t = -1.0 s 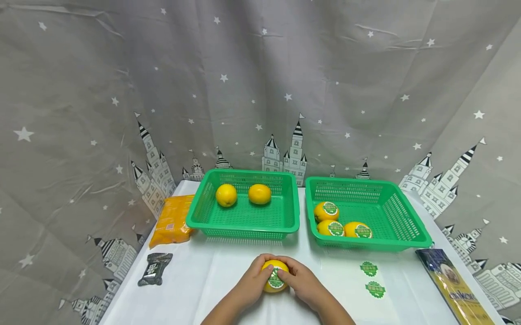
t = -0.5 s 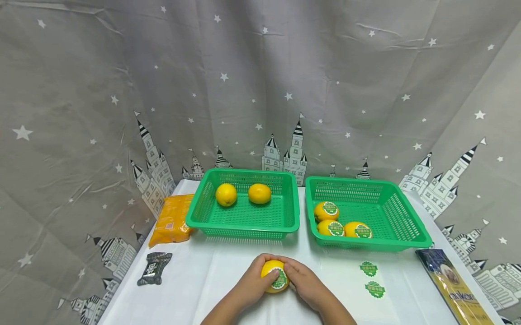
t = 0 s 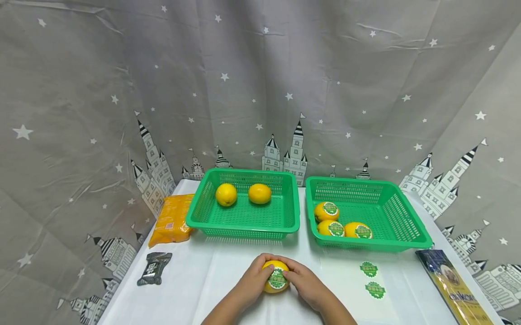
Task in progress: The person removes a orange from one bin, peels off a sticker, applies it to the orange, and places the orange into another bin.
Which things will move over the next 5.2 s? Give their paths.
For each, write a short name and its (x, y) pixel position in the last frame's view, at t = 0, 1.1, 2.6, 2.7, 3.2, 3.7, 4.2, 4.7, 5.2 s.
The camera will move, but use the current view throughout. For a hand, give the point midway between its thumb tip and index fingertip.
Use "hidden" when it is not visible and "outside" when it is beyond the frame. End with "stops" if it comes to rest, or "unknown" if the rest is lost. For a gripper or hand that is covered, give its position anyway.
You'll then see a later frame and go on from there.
orange with green label: (275, 276) (275, 276) (276, 277) (276, 277) (276, 277) (276, 276) (319, 225) (346, 200) (357, 203)
left hand: (268, 262) (269, 275) (271, 275) (270, 276) (270, 276) (270, 275) (312, 224) (338, 198) (348, 200)
right hand: (267, 262) (265, 270) (280, 258) (292, 253) (393, 215) (393, 224) stops

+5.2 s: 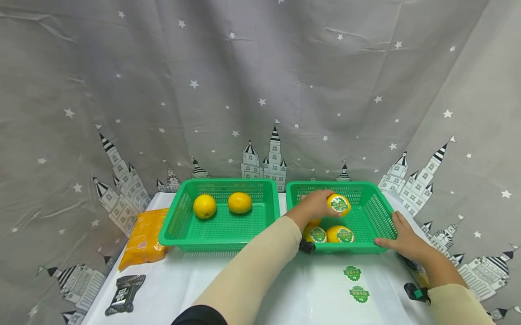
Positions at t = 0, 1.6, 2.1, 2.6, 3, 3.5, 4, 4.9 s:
orange with green label: (338, 206) (333, 218) stops
orange: (239, 203) (239, 203) (239, 203) (239, 203) (239, 203) (239, 203) (237, 208) (252, 276)
left hand: (329, 203) (286, 187) (168, 210) (173, 221) stops
right hand: (373, 225) (374, 224) (375, 224) (355, 220) (240, 201) (222, 199) (226, 207) (242, 269)

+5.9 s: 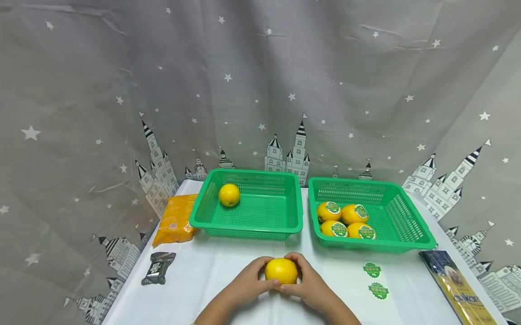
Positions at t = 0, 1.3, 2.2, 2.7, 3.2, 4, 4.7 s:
round green and white sticker: (378, 291) (380, 287) (380, 293) (380, 295) (363, 277) (287, 276) (284, 277)
right hand: (273, 270) (374, 289) (378, 292) (379, 294) (359, 274) (278, 270) (277, 271)

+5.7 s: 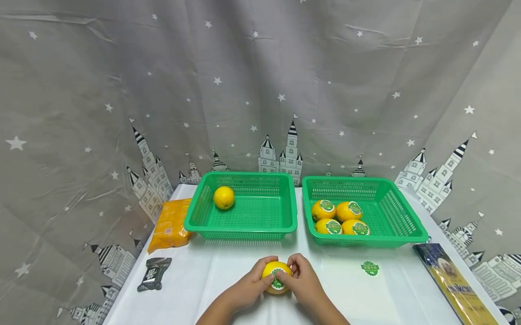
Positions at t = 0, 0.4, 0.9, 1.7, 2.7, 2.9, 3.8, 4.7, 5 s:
right hand: (274, 268) (275, 265) (275, 265) (274, 275) (275, 265) (275, 265) (275, 275) (380, 224) (390, 224)

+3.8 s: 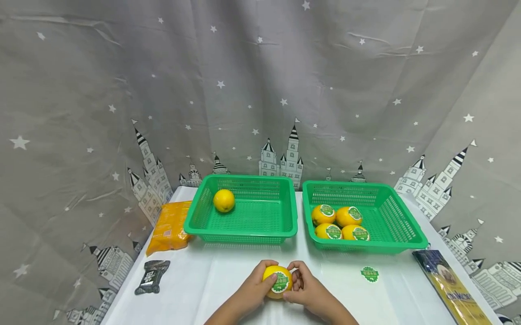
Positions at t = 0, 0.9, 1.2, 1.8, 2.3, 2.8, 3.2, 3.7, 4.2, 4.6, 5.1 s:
orange: (278, 282) (278, 282) (277, 282) (284, 280) (369, 219) (391, 224) (388, 230) (386, 233) stops
round green and white sticker: (279, 283) (279, 282) (280, 281) (287, 279) (370, 213) (391, 220) (388, 226) (388, 230) (394, 232) stops
left hand: (269, 268) (268, 265) (270, 269) (280, 280) (358, 219) (377, 222) (373, 229) (372, 230) (368, 223) (292, 195) (201, 208)
right hand: (275, 279) (380, 229) (390, 229) stops

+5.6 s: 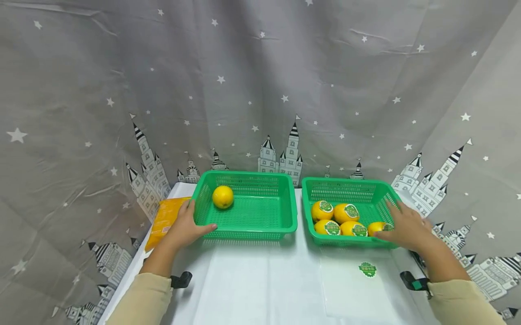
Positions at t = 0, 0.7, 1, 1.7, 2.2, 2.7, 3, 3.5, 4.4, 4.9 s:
orange: (223, 197) (223, 197) (222, 199) (226, 209) (244, 215) (278, 277) stops
left hand: (195, 210) (195, 211) (195, 211) (195, 211) (195, 211) (196, 210) (196, 212) (272, 268) (273, 277) (273, 276)
right hand: (365, 216) (221, 194) (211, 201) (216, 205) (236, 213) (269, 266) (271, 271) (274, 268) (362, 271) (360, 271)

